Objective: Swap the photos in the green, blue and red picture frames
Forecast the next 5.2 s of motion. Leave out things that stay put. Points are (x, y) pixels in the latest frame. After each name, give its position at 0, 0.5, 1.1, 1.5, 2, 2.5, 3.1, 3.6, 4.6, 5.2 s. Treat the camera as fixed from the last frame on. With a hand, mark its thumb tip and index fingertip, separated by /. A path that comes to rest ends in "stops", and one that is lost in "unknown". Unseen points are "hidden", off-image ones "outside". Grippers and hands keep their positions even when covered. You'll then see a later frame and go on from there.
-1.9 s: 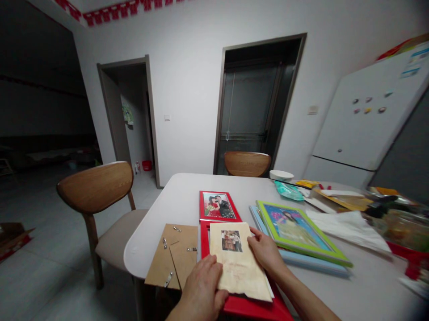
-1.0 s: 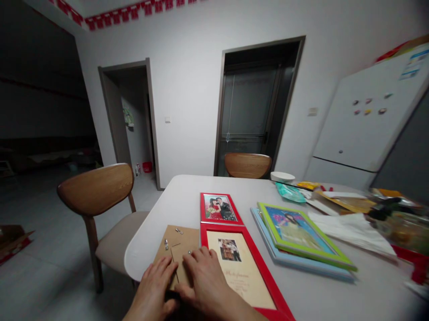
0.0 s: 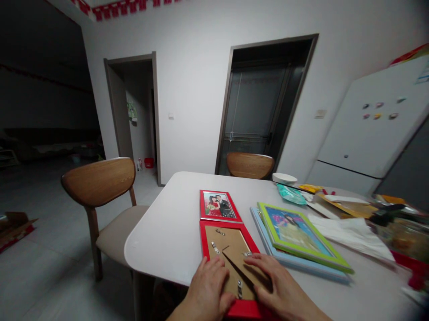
red picture frame (purple wedding portrait): (233, 263) (230, 260) (230, 254) (229, 254) (230, 254) (229, 259) (227, 257) stops
brown backing board with stand: (231, 261) (229, 258) (227, 254) (227, 254) (227, 254) (227, 258) stops
left hand: (233, 300)/(232, 274) (228, 293)/(226, 272) (226, 308)/(222, 278) (225, 308)/(220, 273) (224, 305)/(218, 263) (224, 312)/(217, 265) (223, 311)/(219, 276) (225, 309)/(220, 270) (223, 315)/(218, 275) (223, 311)/(218, 267)
right hand: (260, 286)/(243, 263) (257, 284)/(239, 269) (242, 253)/(236, 247) (241, 252)/(239, 258) (243, 247)/(240, 250) (244, 252)/(242, 260) (223, 243)/(218, 243) (210, 253)/(206, 249) (218, 230)/(218, 234) (219, 223)/(221, 227)

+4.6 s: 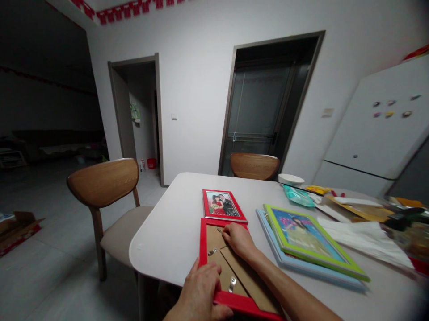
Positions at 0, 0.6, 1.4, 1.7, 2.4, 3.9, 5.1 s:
red picture frame (purple wedding portrait): (232, 263) (233, 262) (229, 258) (231, 259) (240, 242) (277, 235) (307, 233)
brown backing board with stand: (230, 262) (231, 261) (227, 255) (229, 257) (238, 239) hidden hidden
purple wedding photo with cream paper insert: hidden hidden hidden hidden hidden (277, 234) (305, 232)
red picture frame (red-dress couple portrait): (223, 205) (223, 205) (223, 205) (223, 205) (223, 205) (223, 205) (224, 239)
red-dress couple photo with white paper insert: (223, 204) (223, 204) (223, 204) (223, 204) (223, 204) (223, 204) (224, 237)
left hand: outside/(225, 279) (231, 317)/(224, 271) (227, 309)/(223, 273) (225, 308)/(222, 273) (228, 286)/(227, 283) (268, 278)/(252, 239) (237, 290)/(230, 257)
right hand: (224, 232)/(224, 236) (225, 225)/(226, 229) (235, 296)/(230, 298) (251, 276)/(244, 254) (258, 240)/(239, 227) (316, 248)/(308, 227) (250, 248)/(247, 234)

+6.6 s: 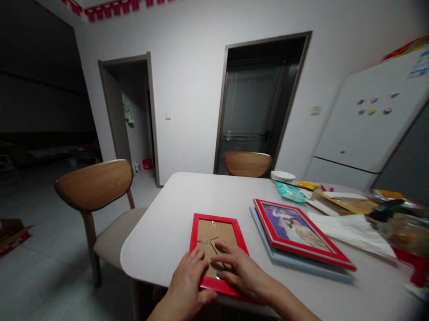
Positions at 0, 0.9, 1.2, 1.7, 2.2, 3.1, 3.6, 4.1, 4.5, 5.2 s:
red picture frame (red-dress couple portrait): (219, 252) (222, 254) (222, 256) (219, 254) (220, 254) (222, 252) (221, 252) (228, 257) stops
brown backing board with stand: (217, 250) (220, 252) (221, 254) (218, 252) (219, 252) (221, 249) (220, 249) (213, 243) (176, 243) (163, 242)
red-dress couple photo with white paper insert: hidden hidden hidden hidden hidden hidden hidden (232, 231) (232, 231) (220, 253)
left hand: (211, 296)/(210, 261) (212, 301)/(210, 268) (213, 305)/(210, 269) (213, 303)/(210, 265) (215, 305)/(210, 260) (210, 298)/(211, 268) (211, 297)/(210, 265) (201, 277)/(199, 242) (166, 272)/(168, 241) (196, 269)/(195, 246)
right hand: (224, 275)/(211, 260) (236, 244)/(231, 247) (230, 242)/(226, 245) (205, 236)/(205, 239) (215, 228)/(213, 224) (226, 278)/(224, 273) (232, 265)/(225, 245) (226, 252)/(219, 238) (182, 252)/(181, 243) (243, 247)/(238, 231)

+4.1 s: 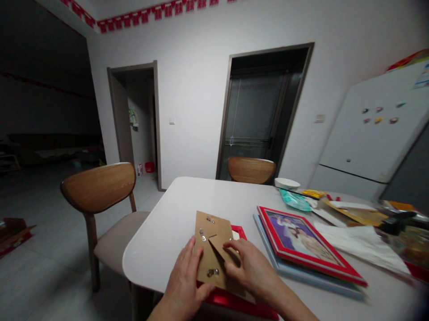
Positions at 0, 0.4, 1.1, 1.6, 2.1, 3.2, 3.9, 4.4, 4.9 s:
red picture frame (red-dress couple portrait): (236, 269) (236, 269) (236, 269) (237, 268) (240, 258) (241, 268) (238, 263) stops
brown backing board with stand: (218, 251) (180, 249) (166, 248) stops
red-dress couple photo with white paper insert: (237, 239) (237, 239) (224, 261) (235, 265) (234, 249) (207, 257) (199, 248) (218, 244) (245, 262)
left hand: (205, 285)/(203, 249) (169, 279)/(171, 246) (199, 277)/(199, 253) (223, 299)/(212, 268) (253, 295)/(234, 242) (184, 271)/(180, 246) (189, 270)/(202, 249) (208, 253)/(210, 243) (223, 303)/(223, 272)
right hand: (231, 261)/(223, 246) (185, 258)/(184, 249) (247, 256)/(242, 239) (256, 256)/(256, 238) (253, 238)/(249, 220) (252, 260)/(247, 244) (210, 242)/(204, 238) (235, 237)/(229, 230) (250, 246)/(245, 238)

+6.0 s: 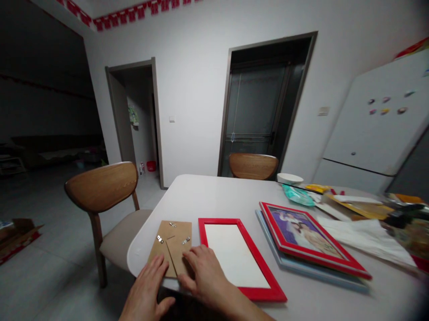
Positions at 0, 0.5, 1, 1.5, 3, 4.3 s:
red picture frame (red-dress couple portrait): (235, 255) (235, 255) (235, 255) (222, 252) stops
brown backing board with stand: (170, 248) (185, 245) (231, 253) (221, 249) (221, 249) (222, 252)
left hand: (166, 295)/(170, 264) (185, 277)/(182, 254) (235, 290)/(236, 277) (224, 283)/(226, 275) (219, 290)/(218, 267) (215, 294)/(215, 261)
right hand: (182, 277)/(185, 261) (205, 265)/(196, 250) (259, 273)/(247, 258) (239, 267)/(231, 260) (223, 281)/(219, 285) (207, 242)/(204, 248)

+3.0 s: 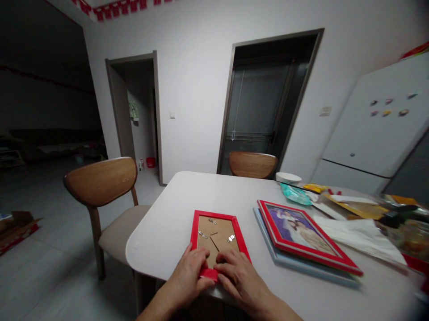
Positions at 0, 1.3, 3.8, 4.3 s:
red picture frame (red-dress couple portrait): (219, 244) (219, 246) (250, 246) (292, 216)
red-dress couple photo with white paper insert: hidden hidden (239, 241) (276, 213)
left hand: (214, 281)/(214, 260) (210, 285)/(211, 255) (216, 266)/(205, 242) (257, 245)/(238, 221)
right hand: (219, 273)/(215, 277) (204, 236)/(201, 242) (257, 254)/(254, 242) (305, 236)/(294, 214)

